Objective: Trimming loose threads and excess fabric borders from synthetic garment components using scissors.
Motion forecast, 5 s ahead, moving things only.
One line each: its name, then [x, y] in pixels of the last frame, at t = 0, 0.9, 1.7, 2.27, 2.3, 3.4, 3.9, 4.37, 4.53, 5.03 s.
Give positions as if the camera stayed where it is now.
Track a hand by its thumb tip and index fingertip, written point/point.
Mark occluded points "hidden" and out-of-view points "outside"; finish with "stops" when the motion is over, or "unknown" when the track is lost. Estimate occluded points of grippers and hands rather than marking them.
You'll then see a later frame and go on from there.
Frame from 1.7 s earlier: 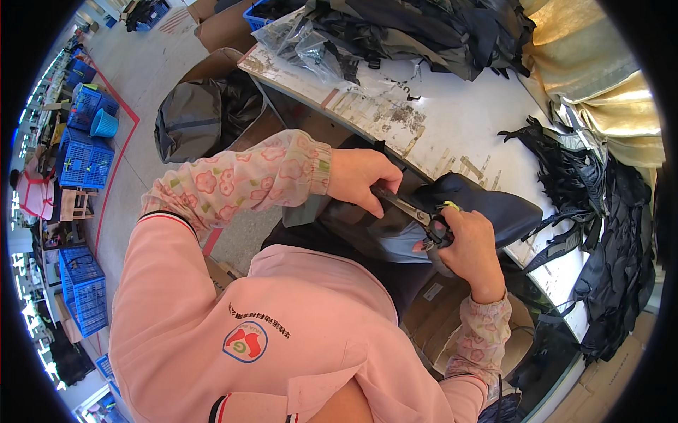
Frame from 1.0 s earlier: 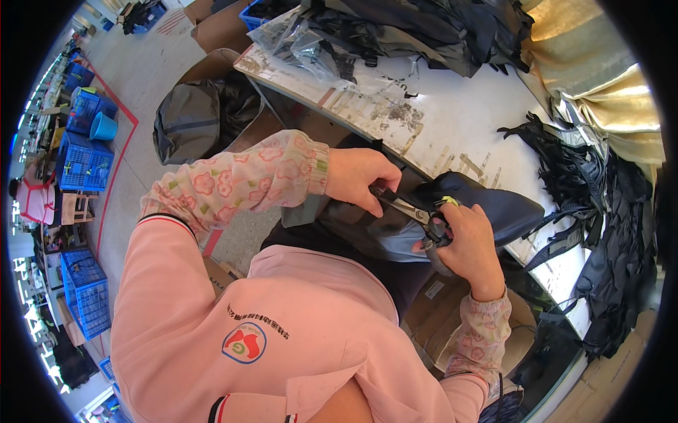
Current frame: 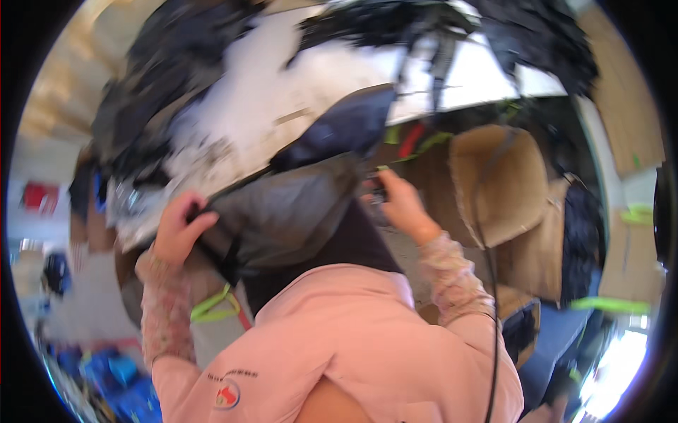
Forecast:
black-handled metal scissors: [377, 187] [422, 96] [358, 163] [351, 129] [351, 129] [383, 89] [350, 100] [353, 103] [355, 103] [406, 75]
olive and black fabric piece: [291, 206] [248, 211] [252, 155] [242, 165] [239, 166] [136, 299] [131, 301] stops
olive and black fabric piece: [164, 74] [164, 74] [164, 74] [164, 74] [164, 74] [164, 74] [164, 74] [155, 82] [117, 87] [175, 134]
left hand: [211, 220]/[200, 211] [141, 237]/[134, 232] [252, 205]/[245, 192] [197, 245]/[203, 236] [189, 247]/[197, 234] [64, 370]/[61, 367] [100, 259]/[93, 262] [118, 119]/[114, 115] [71, 60]/[73, 56] unknown
right hand: [372, 199]/[373, 184] [376, 127]/[393, 116] [362, 171]/[346, 151] [347, 138]/[348, 123] [349, 139]/[347, 123] [361, 93]/[365, 87] [334, 106]/[339, 102] [338, 108]/[344, 106] [339, 108]/[347, 106] [305, 84]/[318, 67]

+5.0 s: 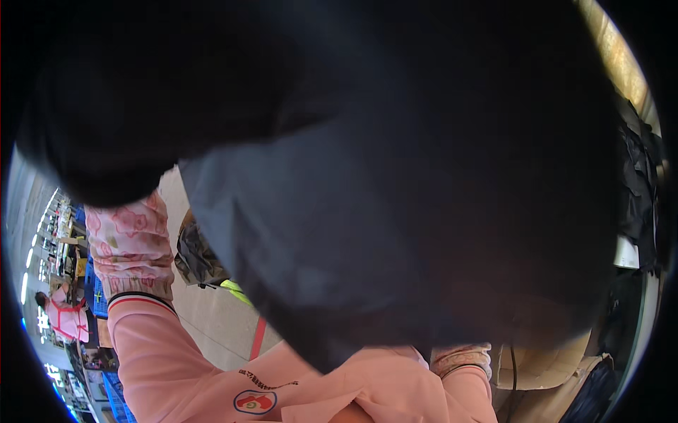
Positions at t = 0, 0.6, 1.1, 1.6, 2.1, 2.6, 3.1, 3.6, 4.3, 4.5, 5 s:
black-handled metal scissors: [526, 217] [616, 218] [477, 289] [440, 201] [499, 210] [502, 216] [504, 216] [515, 202] [432, 262] [445, 267] [486, 271]
olive and black fabric piece: [360, 169] [348, 145] [371, 249] [366, 245] [381, 264] [376, 269] [385, 262] [371, 249] [359, 205] [357, 206] [365, 216]
left hand: outside [124, 30]/[145, 10] [294, 291]/[299, 275] [338, 250]/[337, 241] [318, 230]/[312, 223] [308, 248]/[301, 236] [318, 245]/[320, 236] [307, 205]/[303, 199] [398, 259]/[405, 250] [398, 257]/[407, 251] [420, 277]/[429, 269]
right hand: [457, 188]/[471, 178] [575, 198]/[593, 196] [453, 311]/[460, 297] [448, 218]/[449, 201] [481, 229]/[488, 226] [484, 234]/[491, 232] [489, 231]/[494, 229] [497, 214]/[502, 214] [437, 276]/[441, 262] [437, 275]/[443, 266] [444, 293]/[458, 282]

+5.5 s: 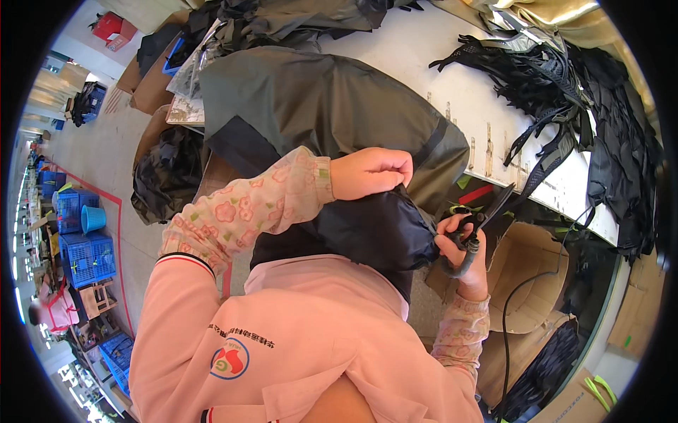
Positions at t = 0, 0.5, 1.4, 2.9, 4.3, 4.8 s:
black-handled metal scissors: [480, 220] [491, 214] [432, 217] [424, 225] [437, 230] [437, 226]
olive and black fabric piece: [339, 132] [336, 131] [364, 145] [361, 141] [347, 138] [329, 140]
left hand: [398, 182]/[398, 188] [392, 225]/[405, 208] [370, 195]/[375, 184] [379, 203]/[387, 193] [401, 226]/[400, 213] [404, 233]/[415, 205]
right hand: [438, 240]/[452, 229] [447, 236]/[461, 224] [428, 247]/[454, 231] [420, 256]/[444, 240] [458, 252]/[466, 241] [414, 245]/[431, 234]

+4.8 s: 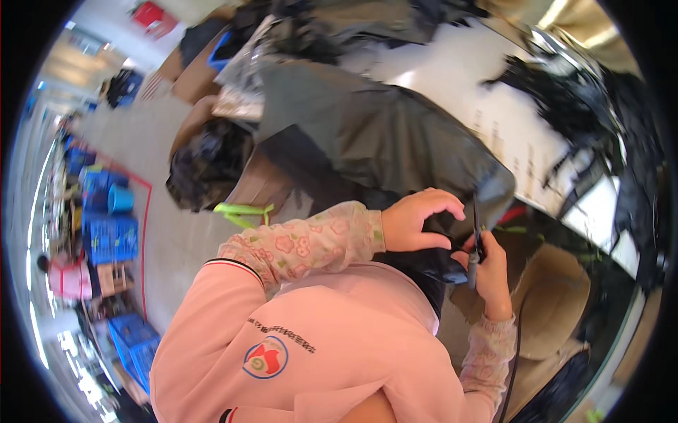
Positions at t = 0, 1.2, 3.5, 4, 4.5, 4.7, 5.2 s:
black-handled metal scissors: [477, 241] [468, 249] [472, 94] [478, 108] [487, 108] [492, 108] [493, 113]
olive and black fabric piece: [381, 148] [382, 169] hidden hidden hidden hidden hidden
olive and black fabric piece: hidden outside outside [428, 25] [443, 38] [468, 66] [476, 96]
left hand: [448, 246]/[461, 218] [317, 179]/[319, 178] outside [370, 42]/[368, 31] [410, 12]/[409, 6] [412, 96]/[414, 91] [429, 142]/[435, 128]
right hand: [454, 258]/[471, 248] [452, 262]/[463, 257] [461, 117]/[472, 115] [466, 123]/[475, 123] [471, 118]/[482, 119] [473, 117]/[484, 122] [476, 110]/[486, 119]

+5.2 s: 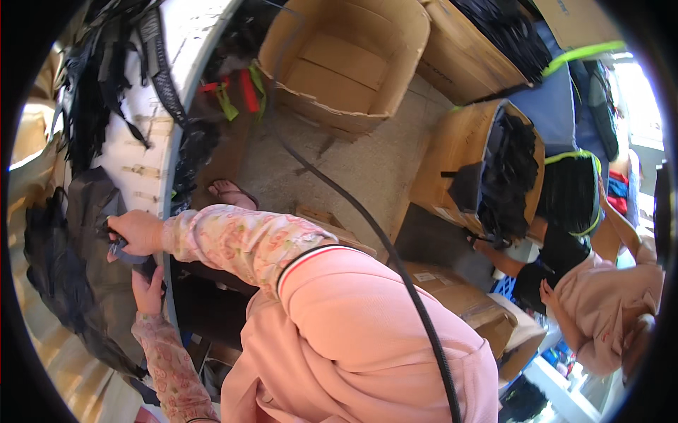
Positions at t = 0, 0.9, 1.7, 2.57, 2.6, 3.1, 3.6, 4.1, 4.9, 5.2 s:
black-handled metal scissors: [112, 237] [198, 185] [130, 181] [178, 147] [179, 146] [192, 140] [204, 151] [181, 172] [184, 306] [183, 309]
olive and black fabric piece: [106, 270] [118, 300] [128, 349] [173, 292] [174, 293] [182, 283] [179, 321] [199, 316] [189, 367] [189, 368]
left hand: [160, 267]/[150, 256] [117, 329]/[112, 330] [143, 402]/[137, 385] [210, 317]/[200, 318] [210, 317]/[201, 319] [214, 311]/[205, 310] [201, 370]/[196, 375] [200, 353]/[194, 346] [193, 347]/[187, 336] [194, 347]/[187, 338]
right hand: [115, 263]/[120, 237] [219, 207]/[209, 194] [131, 193]/[126, 185] [192, 162]/[187, 157] [194, 162]/[188, 156] [206, 154]/[201, 148] [219, 164]/[214, 157] [206, 189]/[197, 174] [198, 299]/[173, 294] [193, 296]/[169, 299]

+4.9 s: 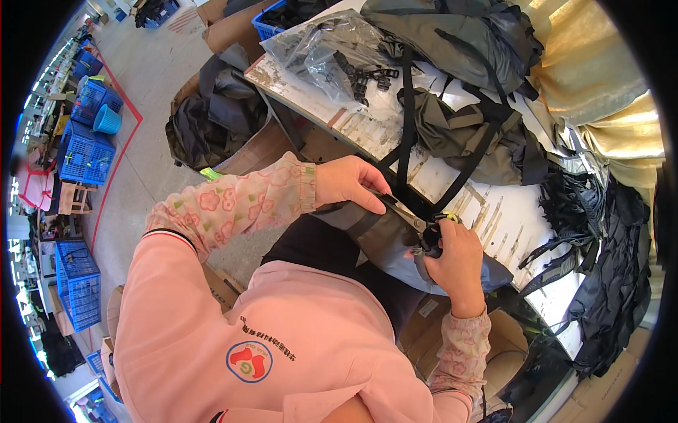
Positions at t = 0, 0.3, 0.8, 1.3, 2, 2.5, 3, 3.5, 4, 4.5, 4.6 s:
black-handled metal scissors: [418, 224] [418, 224] [417, 228] [418, 230] [466, 265] [579, 249] [488, 270] [489, 267] [489, 269] [492, 277] [489, 275]
olive and black fabric piece: [403, 243] [401, 242] [400, 247] [398, 249] [406, 234] [481, 170] [447, 170] [436, 166] [430, 167] [443, 173] [447, 175]
left hand: [381, 214]/[387, 201] [380, 214]/[386, 202] [377, 219]/[385, 208] [381, 222]/[388, 212] [390, 198]/[399, 188] [503, 67]/[503, 61] [368, 150]/[381, 139] [343, 144]/[354, 139] [334, 144]/[341, 142] [325, 135]/[339, 133] [326, 134]/[342, 132]
right hand: [422, 253]/[442, 233] [428, 251]/[444, 231] [427, 256]/[443, 241] [420, 257]/[443, 241] [441, 286]/[461, 275] [565, 242]/[577, 242] [473, 270]/[488, 267] [477, 265]/[492, 265] [482, 279]/[493, 270] [482, 271]/[492, 273] [473, 268]/[486, 270]

